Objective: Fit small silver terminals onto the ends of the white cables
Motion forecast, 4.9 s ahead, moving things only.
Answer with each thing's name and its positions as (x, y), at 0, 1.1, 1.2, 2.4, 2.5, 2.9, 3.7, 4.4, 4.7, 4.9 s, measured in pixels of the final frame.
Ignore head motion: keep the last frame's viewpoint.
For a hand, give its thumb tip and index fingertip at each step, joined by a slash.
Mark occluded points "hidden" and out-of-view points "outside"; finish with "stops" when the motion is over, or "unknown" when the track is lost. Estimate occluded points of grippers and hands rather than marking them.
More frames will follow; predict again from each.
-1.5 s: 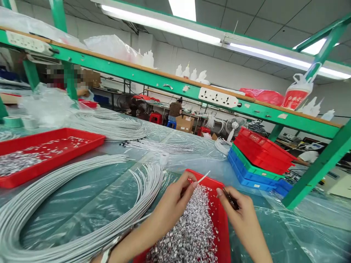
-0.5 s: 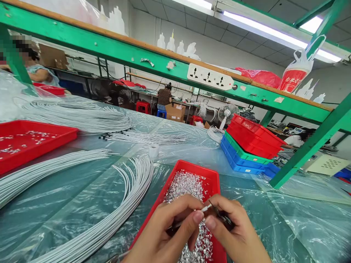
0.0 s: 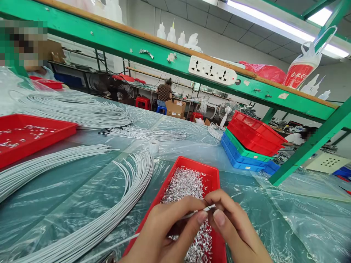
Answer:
small black thread snips: (216, 209) (203, 206) (215, 201) (233, 227) (230, 226) (232, 218) (227, 210) (232, 219) stops
white cable: (202, 211) (189, 214) (192, 205) (199, 219) (200, 219) (201, 220) (201, 221) (200, 207) stops
right hand: (208, 212)/(201, 208) (203, 199)/(191, 197) (210, 202)/(201, 193) (210, 221)/(206, 229) (209, 222)/(205, 232) (206, 218)/(207, 228) (202, 211)/(207, 223) (208, 205)/(206, 208) (209, 207)/(207, 211) (210, 207)/(208, 213)

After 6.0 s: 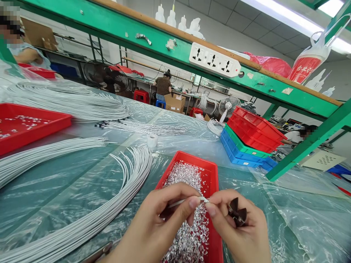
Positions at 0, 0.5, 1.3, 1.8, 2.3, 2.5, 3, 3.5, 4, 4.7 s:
small black thread snips: (237, 212) (252, 224) (245, 183) (243, 185) (241, 187) (243, 187) (235, 183) (228, 194) (228, 199) (216, 201)
white cable: (200, 199) (190, 181) outside hidden hidden hidden hidden hidden hidden hidden
white cable: hidden hidden hidden hidden hidden (126, 178) (163, 166) (190, 188) (195, 190) (198, 199)
left hand: (203, 195)/(202, 212) (195, 182)/(197, 189) outside unknown
right hand: (207, 204)/(207, 209) (216, 208)/(215, 214) (227, 176)/(228, 184) unknown

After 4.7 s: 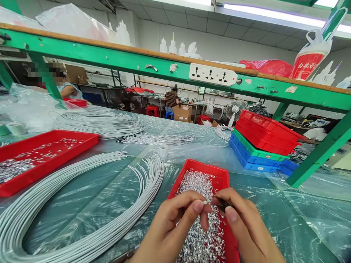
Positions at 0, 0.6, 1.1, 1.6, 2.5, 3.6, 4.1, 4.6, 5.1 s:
small black thread snips: (222, 205) (217, 210) (215, 214) (222, 204) (243, 218) (230, 208) (242, 212) (240, 218) (239, 224)
white cable: (204, 203) (207, 208) (210, 214) (211, 216) (212, 218) (214, 230) (200, 193) (205, 198) (205, 199)
left hand: (204, 199)/(211, 218) (208, 207)/(213, 226) (206, 217)/(217, 211) unknown
right hand: (224, 205)/(210, 200) (218, 210)/(202, 203) (217, 214)/(204, 205) (213, 205)/(207, 193) (222, 221)/(226, 231) (216, 224)/(221, 227) (212, 203)/(213, 194) (215, 201)/(212, 199) (217, 202)/(213, 201)

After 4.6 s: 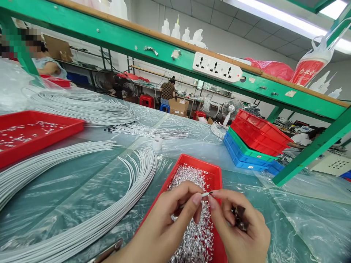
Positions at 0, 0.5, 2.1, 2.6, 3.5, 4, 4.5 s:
small black thread snips: (239, 216) (237, 222) (247, 188) (247, 192) (248, 198) (235, 193) (234, 204)
white cable: (203, 195) (203, 196) (177, 222) hidden hidden hidden hidden
white cable: hidden hidden hidden hidden (114, 214) (172, 173) (205, 193)
left hand: (202, 191)/(205, 212) (198, 197)/(206, 208) (201, 186)/(201, 200) unknown
right hand: (213, 198)/(211, 196) (215, 199)/(213, 198) (228, 179)/(230, 192) unknown

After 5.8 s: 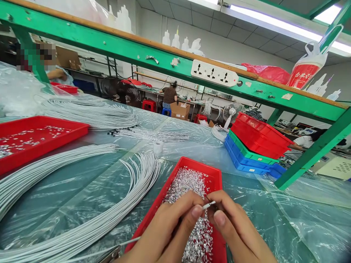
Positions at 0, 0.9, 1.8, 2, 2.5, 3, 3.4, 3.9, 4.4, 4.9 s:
small black thread snips: (213, 206) (214, 215) (240, 227) (247, 230) (242, 218) (241, 212) (241, 211) (248, 214) (243, 218) (242, 219)
white cable: (205, 207) (210, 216) (207, 215) (209, 212) (209, 213) (213, 222) (215, 226) (205, 200) (208, 206) (208, 204)
left hand: (200, 208)/(204, 225) (195, 223)/(210, 218) (201, 214)/(207, 231) (197, 208)/(209, 217) (203, 211)/(208, 219) (200, 220)/(213, 221) (197, 224)/(215, 223) (206, 202)/(206, 219) (212, 203)/(208, 223) (211, 200)/(208, 222)
right hand: (213, 212)/(199, 200) (217, 219)/(197, 206) unknown

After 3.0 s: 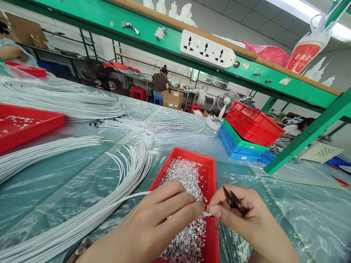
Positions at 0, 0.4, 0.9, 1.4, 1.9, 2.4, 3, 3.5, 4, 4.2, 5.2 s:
small black thread snips: (235, 202) (235, 202) (242, 206) (237, 210) (235, 210) (236, 212) (231, 174) (232, 176) (233, 178) (233, 179) (227, 179)
white cable: (205, 214) (207, 219) (197, 193) (200, 198) (200, 196) (200, 196) (169, 198) hidden hidden hidden hidden
white cable: hidden hidden hidden hidden hidden hidden hidden hidden hidden (106, 205) (197, 169)
left hand: (190, 214)/(205, 213) (186, 219)/(207, 216) (198, 194)/(198, 212) (204, 196)/(200, 217) (202, 193)/(200, 215) (201, 198)/(201, 216) (181, 179)/(182, 196) unknown
right hand: (206, 205)/(212, 218) (205, 210)/(211, 219) (210, 201)/(212, 191) (211, 196)/(206, 202) (210, 198)/(206, 204) (210, 200)/(206, 208) (213, 167)/(216, 179) unknown

